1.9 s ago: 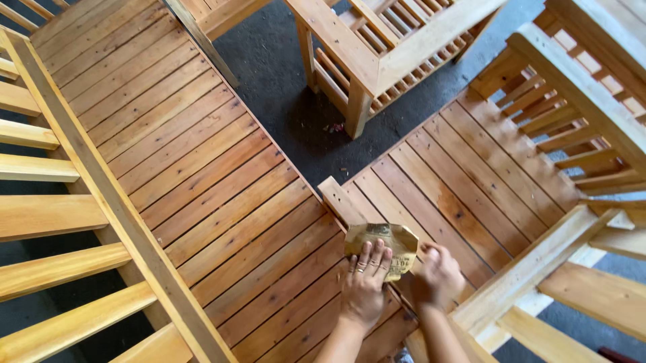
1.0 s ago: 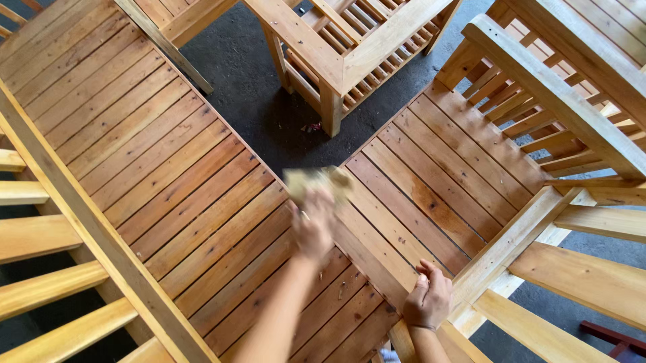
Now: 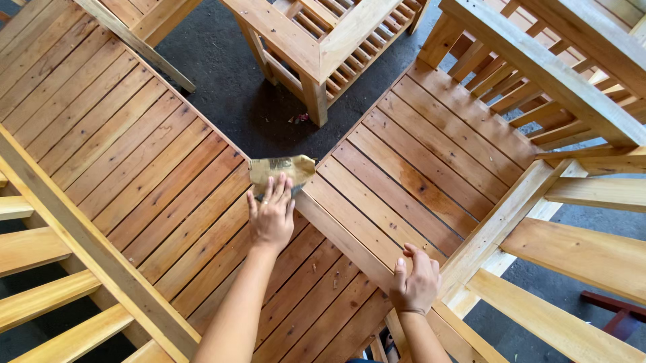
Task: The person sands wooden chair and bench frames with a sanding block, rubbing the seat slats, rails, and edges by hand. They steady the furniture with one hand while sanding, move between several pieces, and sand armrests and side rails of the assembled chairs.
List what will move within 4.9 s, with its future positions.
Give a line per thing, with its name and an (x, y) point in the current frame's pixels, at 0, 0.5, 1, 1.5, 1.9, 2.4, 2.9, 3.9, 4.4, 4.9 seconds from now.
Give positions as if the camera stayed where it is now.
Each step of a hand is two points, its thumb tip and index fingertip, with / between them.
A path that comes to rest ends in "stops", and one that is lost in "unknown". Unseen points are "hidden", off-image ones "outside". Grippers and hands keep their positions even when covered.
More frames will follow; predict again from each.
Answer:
folded tan and black sandpaper: (281, 174) (298, 188) (303, 189) (306, 199) (332, 225) (327, 221) (332, 220) (299, 164) stops
left hand: (292, 201)/(291, 180) (307, 214)/(306, 191) (318, 212)/(310, 190) (323, 219)/(315, 197) (342, 251)/(342, 224) (342, 240)/(336, 215) (348, 237)/(337, 213) (320, 185)/(310, 162) stops
right hand: (401, 261)/(406, 246) (399, 253)/(400, 249) (397, 254)/(398, 252) (365, 236)/(368, 226) (352, 232)/(362, 201) (352, 225)/(363, 192) (356, 222)/(370, 191) (355, 224)/(365, 193) (355, 226)/(362, 193) (352, 221)/(361, 187)

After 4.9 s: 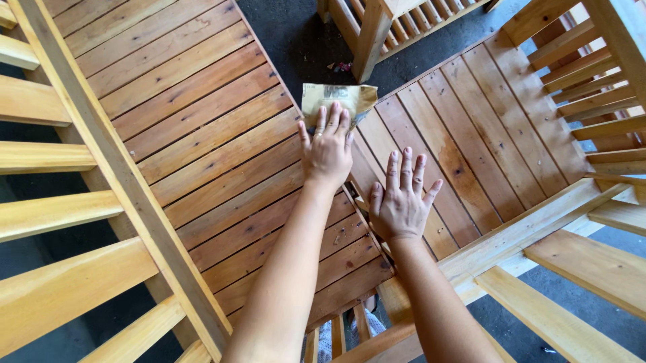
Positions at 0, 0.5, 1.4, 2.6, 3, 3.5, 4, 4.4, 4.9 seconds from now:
folded tan and black sandpaper: (337, 105) (346, 127) (305, 133) (338, 102) (344, 123) (333, 134) (353, 167) (369, 175) (364, 182)
left hand: (353, 133)/(349, 109) (356, 155)/(358, 128) (314, 143)/(306, 114) (358, 131)/(351, 103) (362, 148)/(358, 125) (350, 158)/(346, 132) (359, 191)/(366, 167) (374, 199)/(379, 174) (364, 219)/(373, 189)
right hand: (374, 182)/(396, 149) (359, 189)/(375, 148) (361, 178)/(377, 134) (387, 187)/(395, 168) (388, 190)/(392, 173) (378, 188)/(393, 162) (397, 193)/(407, 167) (416, 196)/(428, 169) (489, 282)/(503, 255)

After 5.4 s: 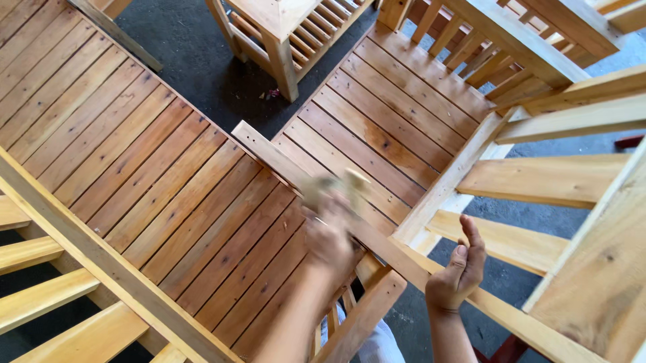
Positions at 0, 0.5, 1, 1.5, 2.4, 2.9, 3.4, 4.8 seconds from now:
folded tan and black sandpaper: (334, 193) (358, 205) (387, 264) (375, 258) (371, 256) (368, 255) (365, 251) (366, 259)
left hand: (342, 227)/(341, 195) (361, 227)/(366, 206) (362, 252)/(370, 245) (358, 266)/(329, 235) (354, 270)/(326, 246) (367, 271)/(328, 244) (364, 267)/(330, 239) (339, 271)/(321, 240)
right hand: (462, 248)/(467, 219) (456, 274)/(455, 246) (384, 292)/(383, 262) (378, 271)/(377, 237) (375, 277)/(369, 244) (372, 277)/(371, 240) (376, 271)/(368, 237) (386, 285)/(377, 248)

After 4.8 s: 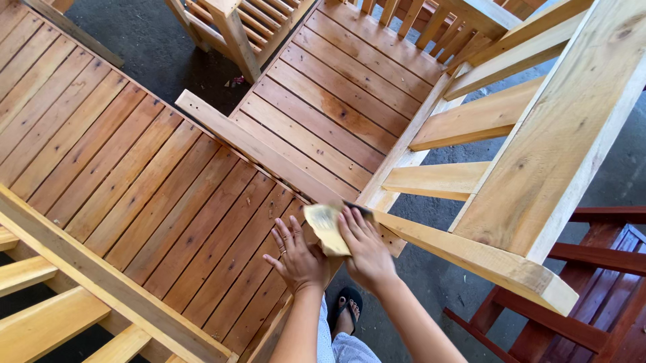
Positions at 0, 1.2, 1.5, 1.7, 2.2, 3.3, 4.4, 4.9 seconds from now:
folded tan and black sandpaper: (333, 227) (330, 219) (343, 244) (327, 218) (340, 211) (316, 225) (339, 245) (359, 264)
left hand: (311, 244)/(290, 216) (306, 244)/(287, 216) (311, 240)/(290, 216) (311, 241)/(289, 216) (308, 241)/(290, 217) (325, 246)/(296, 223) (311, 239)/(292, 220) (305, 241)/(290, 220)
right hand: (354, 251)/(343, 215) (353, 245)/(349, 212) (356, 259)/(352, 224) (355, 251)/(345, 216) (349, 232)/(347, 199) (341, 249)/(336, 214) (368, 266)/(355, 228) (391, 274)/(373, 243)

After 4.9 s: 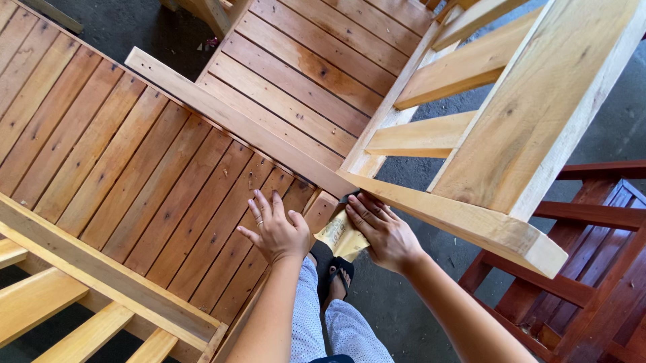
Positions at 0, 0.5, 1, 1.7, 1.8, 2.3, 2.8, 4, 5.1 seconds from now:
folded tan and black sandpaper: (346, 232) (362, 244) (343, 210) (373, 215) (368, 227) (345, 242) hidden hidden hidden
left hand: (290, 212)/(273, 191) (287, 212)/(270, 190) (286, 214)/(270, 192) (311, 215)/(292, 183) (317, 214)/(311, 179) (317, 215)/(320, 177) (303, 213)/(309, 176) stops
right hand: (379, 241)/(360, 211) (395, 254)/(369, 216) (342, 230)/(340, 194) (386, 217)/(376, 217) (387, 218)/(378, 214) (361, 223)/(365, 214) (355, 220)/(354, 212) (347, 209)/(339, 206) (315, 232)/(322, 217)

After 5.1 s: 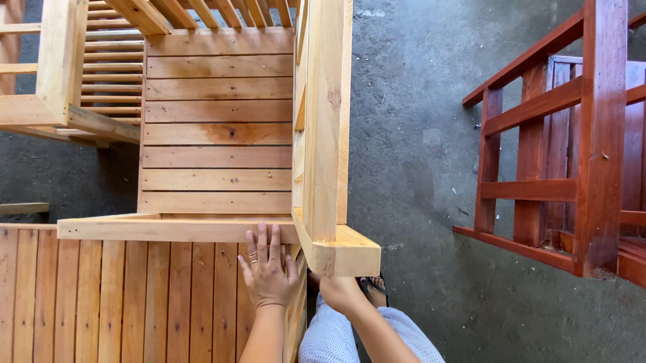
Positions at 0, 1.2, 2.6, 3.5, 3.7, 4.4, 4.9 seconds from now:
folded tan and black sandpaper: hidden (334, 262) hidden (308, 235) (365, 235) (340, 233) (290, 222)
left hand: (289, 258)/(275, 226) (296, 252)/(283, 222) (293, 259)/(279, 226) (271, 254)/(249, 239) (273, 251)/(251, 236) (292, 256)/(267, 237) (292, 256)/(262, 232)
right hand: (314, 263)/(314, 246) (344, 235)/(347, 238) (330, 255)/(330, 239) (336, 240)/(314, 220) (394, 236)/(368, 214) (369, 238)/(348, 215) (330, 237)/(304, 210)

